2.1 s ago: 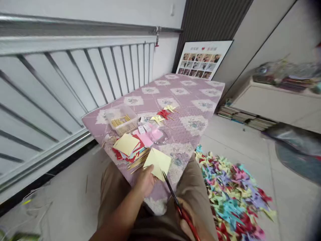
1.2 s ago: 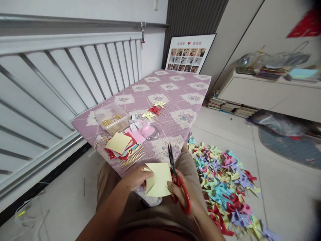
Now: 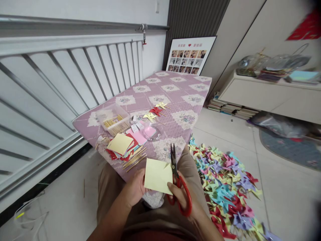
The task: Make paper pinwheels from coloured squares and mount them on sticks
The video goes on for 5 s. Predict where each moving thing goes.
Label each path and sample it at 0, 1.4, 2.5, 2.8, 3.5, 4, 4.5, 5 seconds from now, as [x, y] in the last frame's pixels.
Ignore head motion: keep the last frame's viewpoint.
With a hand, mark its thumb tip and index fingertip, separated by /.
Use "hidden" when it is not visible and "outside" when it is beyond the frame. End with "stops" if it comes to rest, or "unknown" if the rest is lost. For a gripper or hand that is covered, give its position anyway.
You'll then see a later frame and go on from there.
pale yellow paper square: [159, 176] [163, 173] [161, 182] [145, 158] stops
red-handled scissors: [177, 179] [181, 177] [178, 176] [175, 187] [165, 195] stops
left hand: [147, 170]/[155, 169] [155, 177]/[160, 175] [157, 174]/[159, 172] [142, 156]/[141, 152] stops
right hand: [166, 180]/[167, 173] [171, 175]/[171, 166] [170, 176]/[170, 167] [178, 192]/[166, 179] [165, 203]/[157, 188] [162, 198]/[156, 190] [158, 200]/[154, 192] [160, 200]/[153, 192]

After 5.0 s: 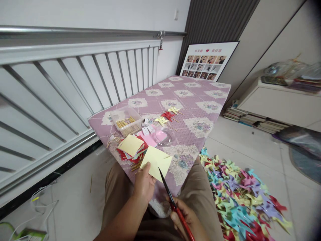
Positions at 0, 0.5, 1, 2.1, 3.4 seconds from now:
pale yellow paper square: [156, 163] [157, 170] [169, 191] [151, 161] [156, 166]
red-handled scissors: [175, 207] [192, 200] [190, 193] [175, 210] [174, 210]
left hand: [151, 162]/[150, 158] [152, 163]/[154, 159] [164, 178]/[168, 180] [149, 162]/[147, 156] [153, 165]/[153, 161]
right hand: [171, 211]/[162, 200] [192, 203]/[182, 189] [177, 190]/[176, 176] [179, 221]/[166, 203] [169, 215]/[164, 203]

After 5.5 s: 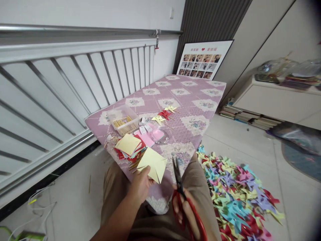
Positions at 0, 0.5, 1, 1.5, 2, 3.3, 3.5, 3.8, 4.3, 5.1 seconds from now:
pale yellow paper square: [152, 165] [148, 160] [151, 163] [151, 163] [151, 163] [152, 171] [162, 191] [166, 189] [165, 172] [155, 156]
red-handled scissors: [183, 197] [170, 206] [169, 205] [170, 206] [170, 206] [188, 195] [189, 189] [186, 187] [189, 183] hidden
left hand: [151, 165]/[152, 164] [147, 162]/[146, 159] [150, 165]/[151, 163] [150, 165]/[151, 162] [150, 165]/[151, 163] [148, 169]/[150, 170] [158, 184]/[159, 191] [158, 185]/[166, 191] [163, 173]/[166, 172] [153, 156]/[153, 155]
right hand: [182, 199]/[172, 186] [170, 215]/[162, 199] [167, 210]/[160, 199] [164, 212]/[160, 200] [164, 211]/[159, 199] [184, 194]/[179, 182] [182, 190]/[180, 175] [174, 185]/[173, 174] [180, 179]/[179, 169] unknown

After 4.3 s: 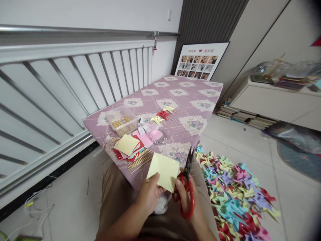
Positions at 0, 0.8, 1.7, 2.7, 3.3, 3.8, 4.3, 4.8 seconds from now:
pale yellow paper square: [164, 171] [153, 156] [158, 146] [156, 155] [155, 153] [162, 159] stops
red-handled scissors: [186, 182] hidden [175, 177] [181, 142] stops
left hand: [161, 172]/[164, 172] [151, 156]/[152, 155] [157, 145]/[157, 145] [155, 156]/[154, 157] [152, 155]/[154, 154] [157, 160]/[160, 158] [161, 155]/[162, 154] [164, 159]/[163, 160]

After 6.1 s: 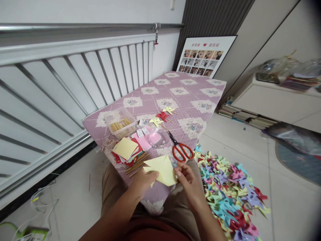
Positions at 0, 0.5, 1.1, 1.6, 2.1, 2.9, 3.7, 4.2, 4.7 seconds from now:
pale yellow paper square: [160, 171] [164, 175] [167, 168] [165, 168] [165, 168] [159, 164] [162, 168] [163, 168] [164, 170]
right hand: [176, 170]/[176, 166] [162, 176]/[159, 171] [168, 168]/[166, 167] [166, 169]/[164, 166] [166, 169]/[164, 165] [174, 172]/[177, 167] [169, 185]/[164, 175] [169, 176]/[168, 182] [169, 175]/[171, 183]

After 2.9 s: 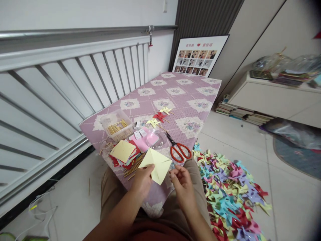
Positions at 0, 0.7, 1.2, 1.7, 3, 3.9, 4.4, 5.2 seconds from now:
pale yellow paper square: [155, 165] [158, 169] [159, 169] [161, 171] [165, 180] [165, 178] [165, 178] [168, 172]
left hand: [158, 163]/[157, 161] [160, 167]/[160, 164] [161, 169]/[161, 169] [163, 172]/[162, 170] [160, 180]/[165, 176] [161, 179]/[159, 183] [161, 179]/[160, 182] [159, 170]/[160, 171]
right hand: [171, 173]/[174, 167] [167, 186]/[161, 176] [165, 178]/[165, 183] [166, 176]/[168, 184] [162, 182]/[158, 176] [163, 181]/[160, 177] [164, 181]/[161, 176] [166, 174]/[164, 173]

